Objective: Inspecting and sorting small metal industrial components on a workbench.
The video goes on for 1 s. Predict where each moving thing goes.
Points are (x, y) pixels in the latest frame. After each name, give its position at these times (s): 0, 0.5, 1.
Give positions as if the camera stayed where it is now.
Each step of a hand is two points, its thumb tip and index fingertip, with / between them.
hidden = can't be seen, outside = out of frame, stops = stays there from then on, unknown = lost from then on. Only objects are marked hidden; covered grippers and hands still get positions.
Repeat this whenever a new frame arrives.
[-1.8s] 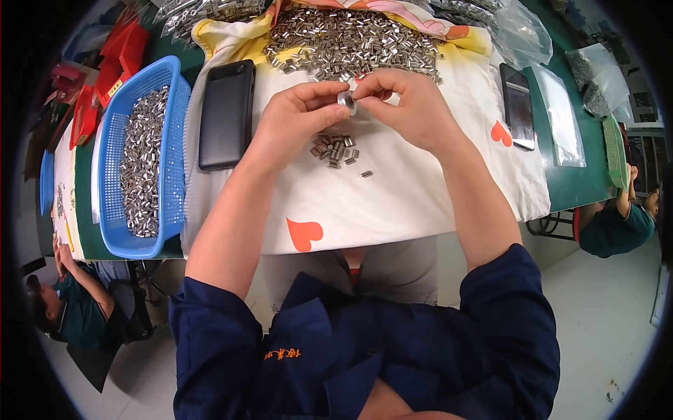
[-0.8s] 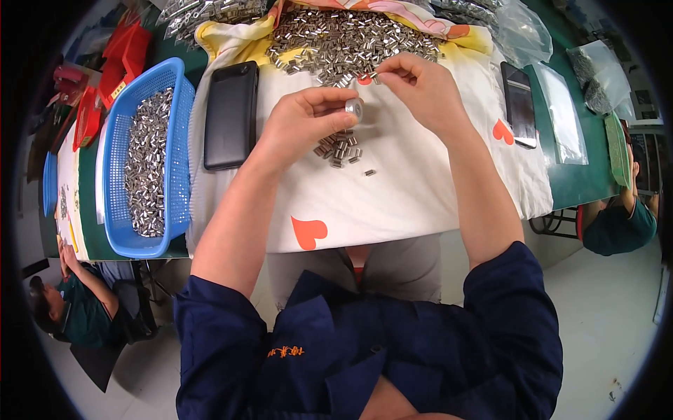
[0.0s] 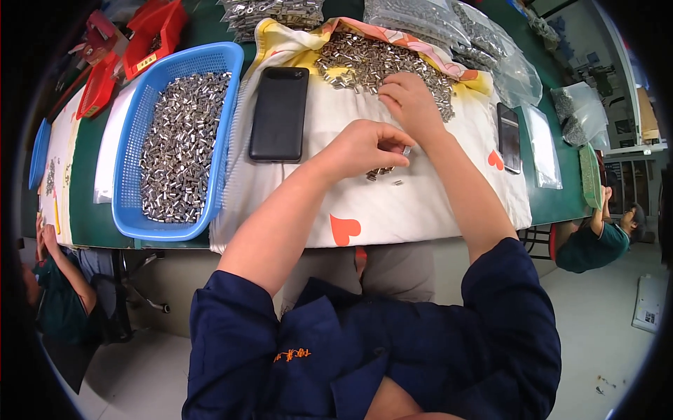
right hand: (384, 97)/(383, 91) (369, 86)/(364, 70) (331, 82)/(331, 71)

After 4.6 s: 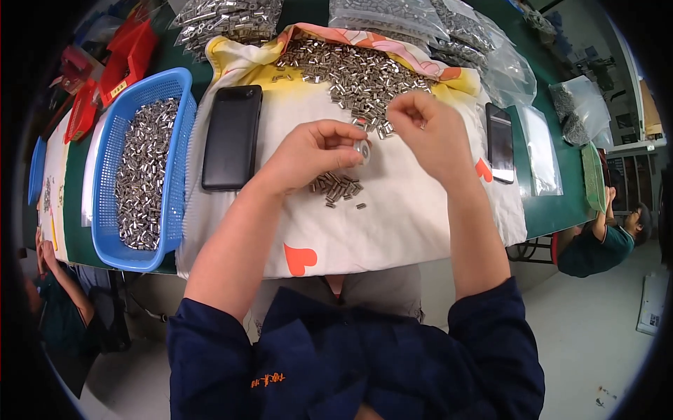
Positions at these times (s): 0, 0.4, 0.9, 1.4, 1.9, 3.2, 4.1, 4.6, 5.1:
round silver ring gauge: (362, 150) (353, 135) (354, 142) (362, 158) (356, 142) (360, 153) (355, 138) (355, 140) (354, 147)
left hand: (358, 157)/(364, 139) (348, 140)/(350, 116) (353, 150)/(353, 131) (361, 170)/(365, 151) (353, 146)/(354, 130) (355, 164)/(360, 144) (354, 146)/(355, 129) (353, 147)/(355, 129) (353, 153)/(355, 136)
right hand: (393, 124)/(392, 121) (376, 138)/(369, 130) (370, 145)/(368, 139) (373, 133)/(374, 127) (376, 144)/(372, 138) (366, 130)/(367, 127) (370, 146)/(371, 141) stops

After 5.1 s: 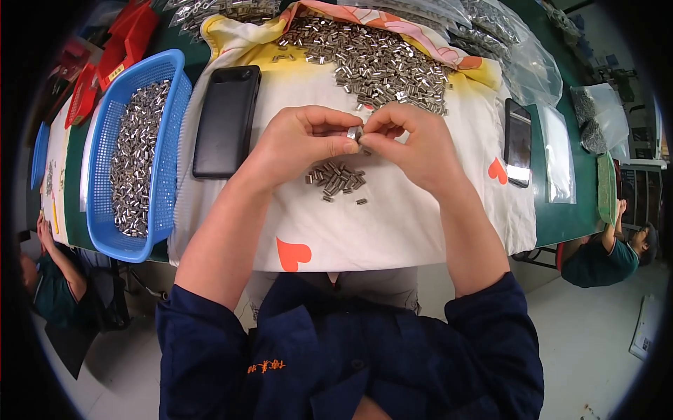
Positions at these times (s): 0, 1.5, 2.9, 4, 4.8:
right hand: (372, 136)/(372, 130) (372, 132)/(372, 124) (372, 134)/(372, 126) (371, 133)/(370, 128) (384, 120)/(379, 113)

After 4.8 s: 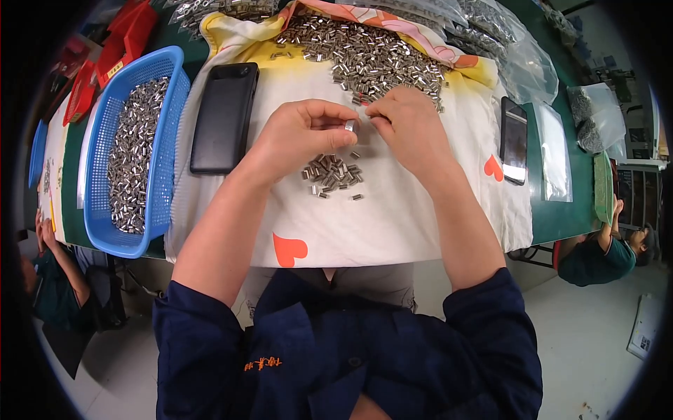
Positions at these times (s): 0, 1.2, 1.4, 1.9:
left hand: (350, 136)/(354, 118) (341, 125)/(344, 111) (345, 131)/(349, 115) (350, 149)/(359, 132)
right hand: (380, 117)/(375, 110) (374, 135)/(369, 130) (371, 147)/(367, 140) (395, 129)/(394, 125)

